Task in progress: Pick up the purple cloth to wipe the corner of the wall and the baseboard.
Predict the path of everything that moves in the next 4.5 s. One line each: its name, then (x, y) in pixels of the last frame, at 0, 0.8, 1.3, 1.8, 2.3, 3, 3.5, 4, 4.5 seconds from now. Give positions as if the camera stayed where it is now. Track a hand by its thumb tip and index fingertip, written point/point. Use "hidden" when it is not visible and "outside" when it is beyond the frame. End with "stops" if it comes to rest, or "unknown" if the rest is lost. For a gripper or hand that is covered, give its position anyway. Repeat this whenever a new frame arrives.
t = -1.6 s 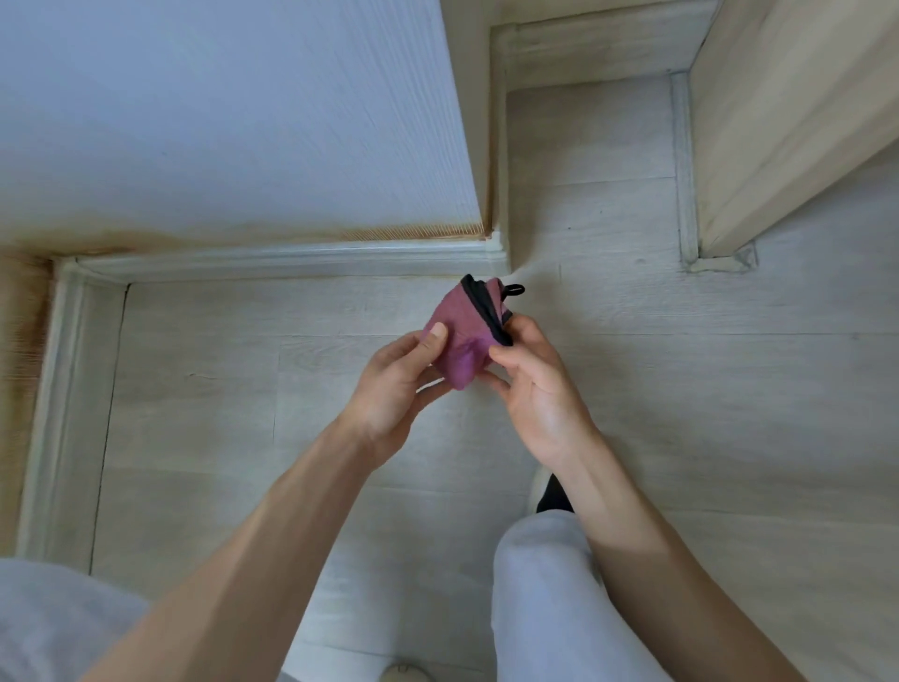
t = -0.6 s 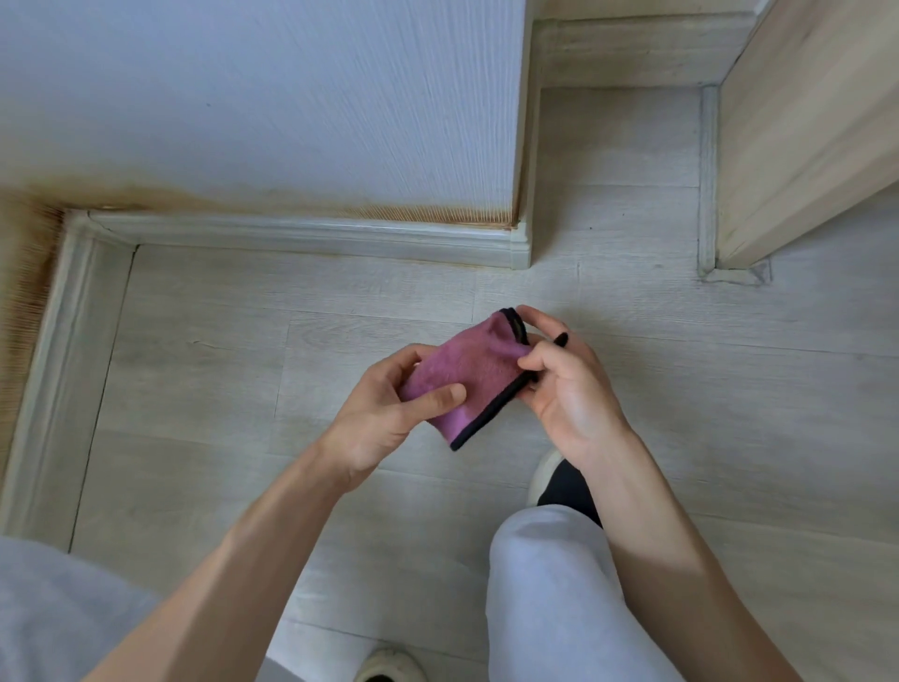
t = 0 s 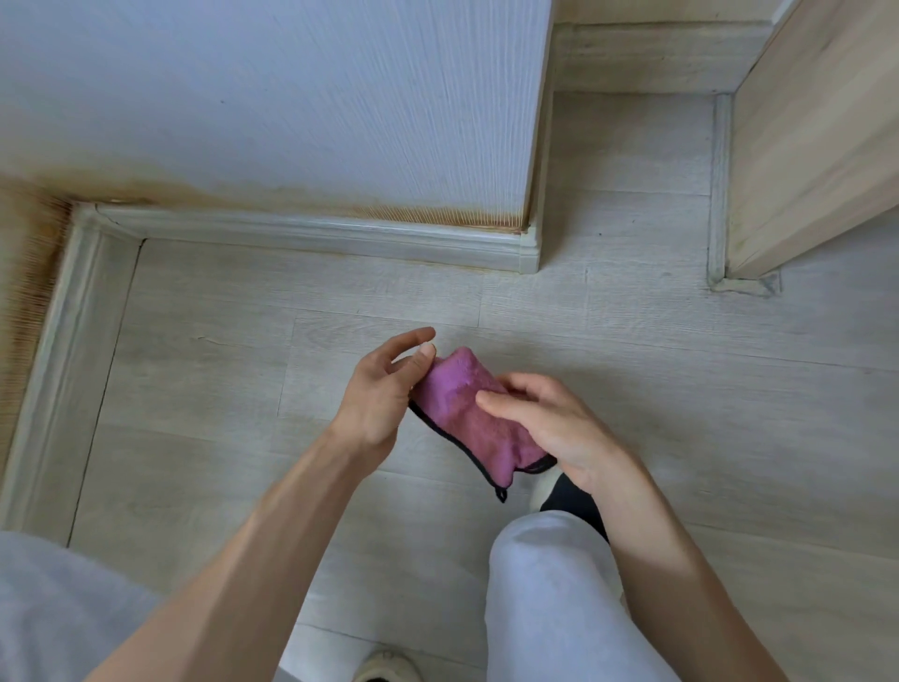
purple cloth with black trim: (475, 418) (579, 281) (518, 310) (495, 299) (550, 313) (347, 280) (309, 270) (256, 269) (237, 261)
left hand: (433, 344)/(438, 334) (411, 327)/(408, 340) (271, 360)/(246, 327) stops
right hand: (477, 393)/(473, 391) (559, 309)/(577, 278) (501, 338)/(529, 285) (481, 325)/(506, 284) (544, 317)/(532, 279) (350, 296)/(349, 261) (315, 290)/(307, 254) (268, 279)/(256, 252) (250, 273)/(240, 246)

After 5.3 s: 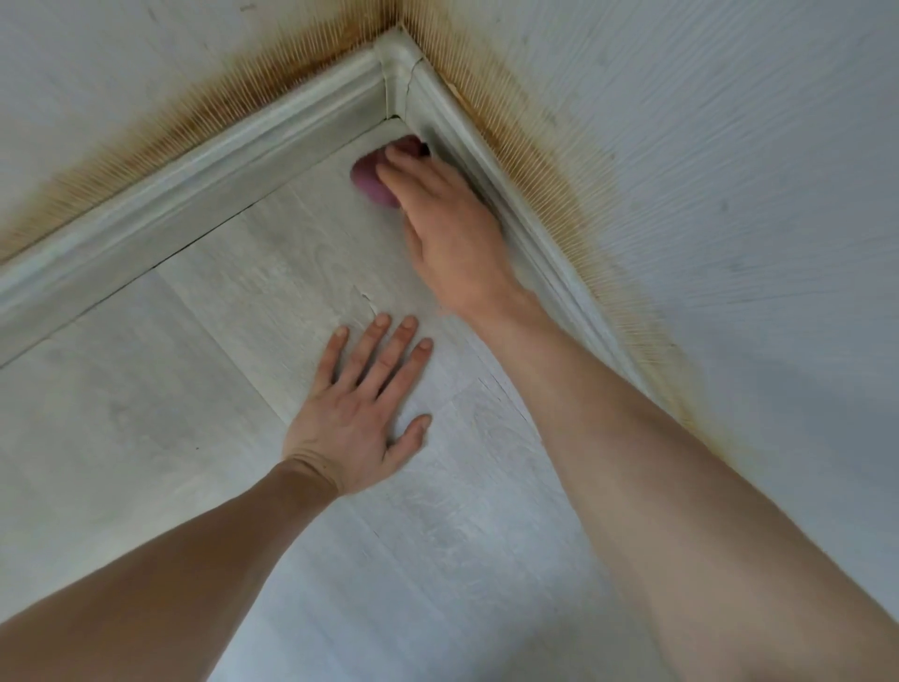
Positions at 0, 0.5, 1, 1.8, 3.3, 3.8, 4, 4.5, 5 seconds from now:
purple cloth with black trim: (382, 174) (478, 290) (580, 419) (660, 543) (603, 430) (486, 285) (555, 369) (407, 188) (452, 241)
right hand: (416, 215)/(392, 164) (494, 343)/(489, 288) (588, 492)/(592, 418) (654, 592)/(668, 539) (595, 453)/(613, 427) (501, 319)/(495, 284) (564, 393)/(572, 365) (407, 224)/(418, 177) (444, 286)/(466, 232)

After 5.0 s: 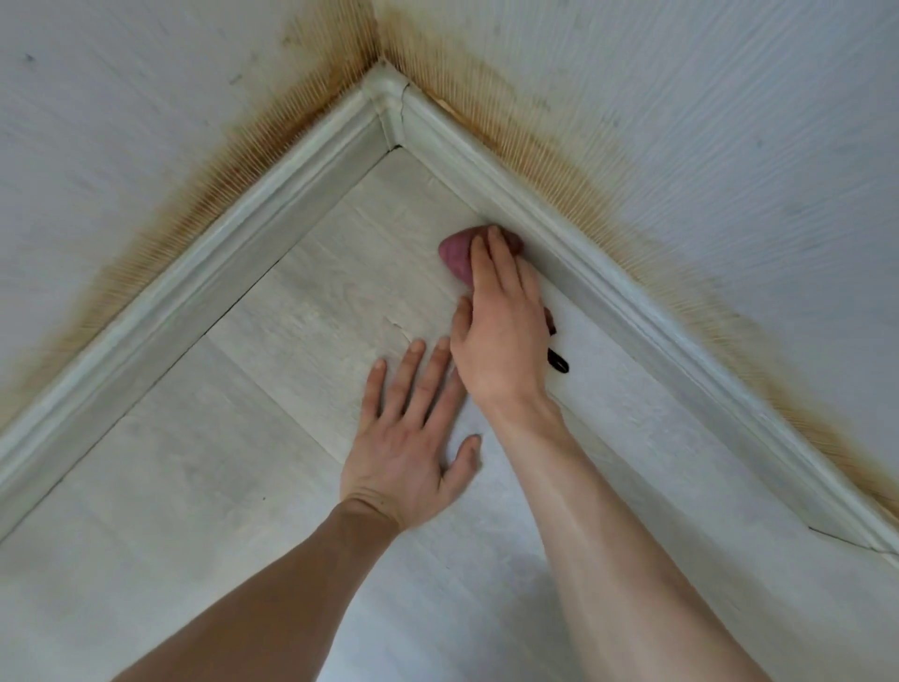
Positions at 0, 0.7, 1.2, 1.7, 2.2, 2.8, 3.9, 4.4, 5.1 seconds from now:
purple cloth with black trim: (472, 253) (494, 274) (371, 181) (547, 335) (483, 270) (542, 358) (567, 340) (644, 402) (692, 481)
right hand: (472, 300)/(485, 241) (503, 297)/(499, 255) (391, 209)/(408, 161) (563, 386)/(571, 321) (532, 304)/(516, 269) (585, 395)/(550, 340) (608, 362)/(585, 322) (670, 432)/(653, 390) (717, 497)/(698, 447)

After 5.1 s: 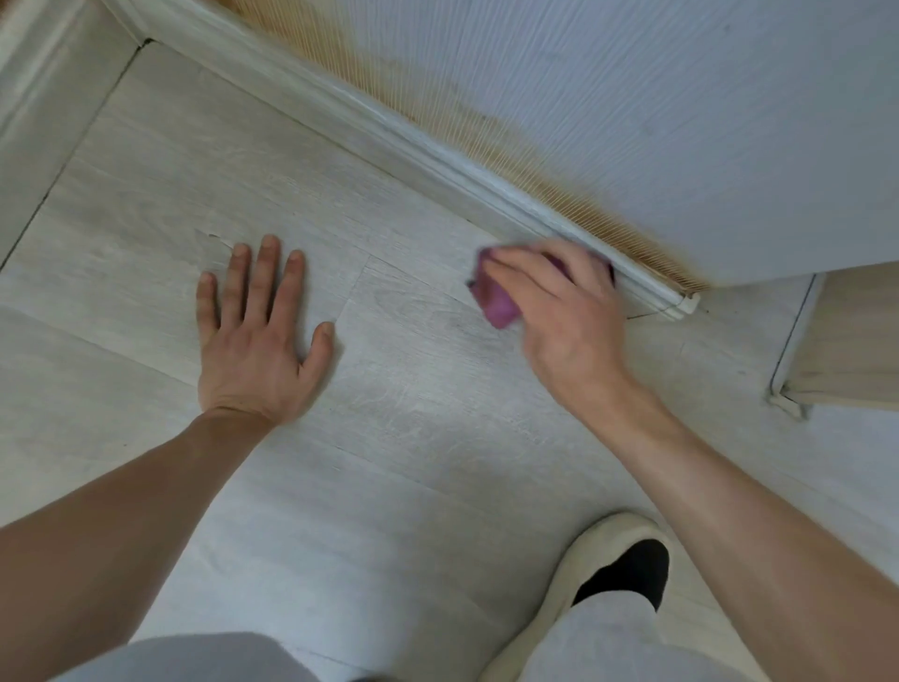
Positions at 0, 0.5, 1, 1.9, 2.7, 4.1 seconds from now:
purple cloth with black trim: (503, 287) (556, 306) (683, 411) (645, 392) (673, 387) (638, 399)
left hand: (323, 322)/(287, 251) (322, 322)/(286, 250) (328, 328)/(292, 257) (710, 328)/(673, 332) (691, 285)/(669, 315) (587, 417)/(561, 381)
right hand: (523, 292)/(500, 256) (572, 349)/(563, 284) (698, 389)/(664, 360) (683, 342)/(624, 321) (742, 373)/(679, 351) (726, 400)/(681, 387)

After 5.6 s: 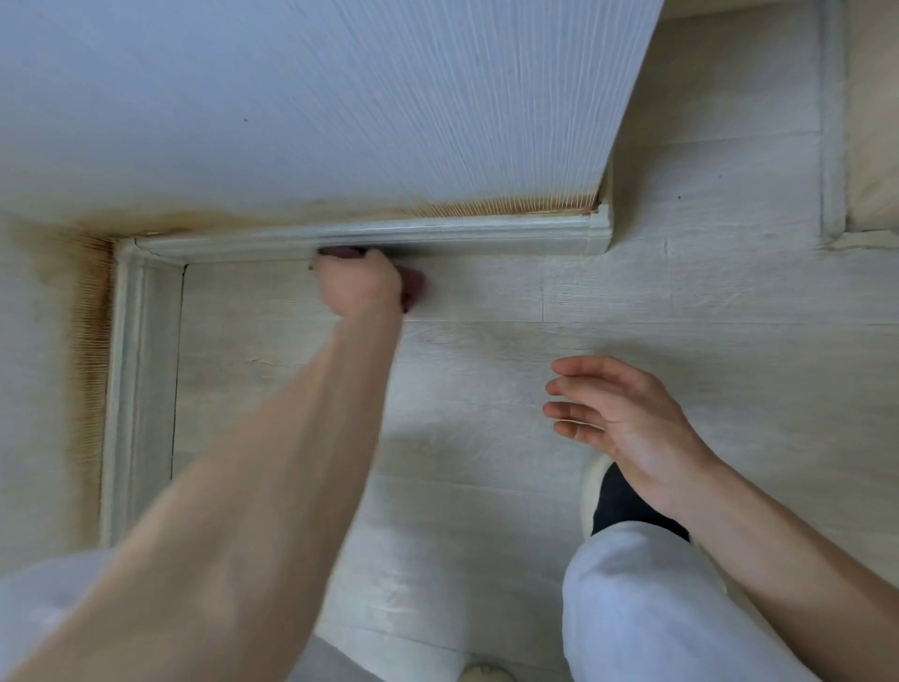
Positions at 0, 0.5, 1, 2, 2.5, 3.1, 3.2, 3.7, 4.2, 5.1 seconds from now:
purple cloth with black trim: (388, 276) (315, 313) (410, 267) (540, 279) (600, 245) (650, 266) (627, 281) (582, 336) (479, 281) (719, 289)
left hand: (372, 254)/(359, 251) (308, 304)/(311, 301) (419, 260)/(406, 260) (527, 294)/(531, 280) (562, 260)/(571, 243) (610, 291)/(621, 276) (605, 286)/(612, 276) (555, 352)/(568, 341) (457, 292)/(459, 279) (612, 331)/(602, 307)
right hand: (559, 386)/(553, 371) (543, 378)/(533, 370) (589, 369)/(578, 356) (631, 371)/(617, 360) (654, 382)/(642, 375) (640, 380)/(627, 370) (647, 384)/(633, 374) (659, 368)/(646, 362) (629, 313)/(641, 293) (698, 277)/(689, 291)

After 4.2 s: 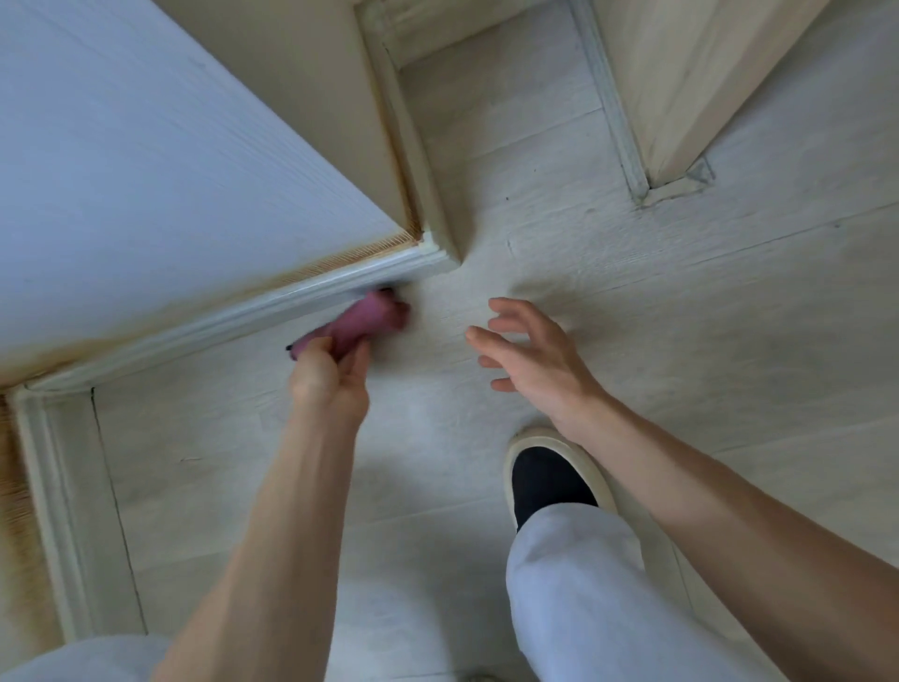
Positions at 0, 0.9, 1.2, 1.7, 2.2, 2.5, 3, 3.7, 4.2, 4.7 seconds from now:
purple cloth with black trim: (355, 325) (547, 276) (515, 105) (433, 127) (463, 94) (456, 226) (433, 199) (415, 153) (243, 256) hidden
left hand: (338, 342)/(337, 329) (467, 342)/(459, 320) (453, 388)/(401, 313) (449, 386)/(397, 312) (447, 388)/(400, 312) (445, 389)/(399, 316) (446, 386)/(398, 315) (439, 392)/(404, 317) (105, 318)/(124, 265) unknown
right hand: (468, 325)/(487, 298) (524, 271)/(526, 284) (490, 119)/(519, 122) (447, 181)/(443, 183) (476, 129)/(462, 113) (472, 266)/(470, 279) (437, 240)/(430, 231) (428, 183)/(415, 195) (116, 207)/(285, 230) unknown

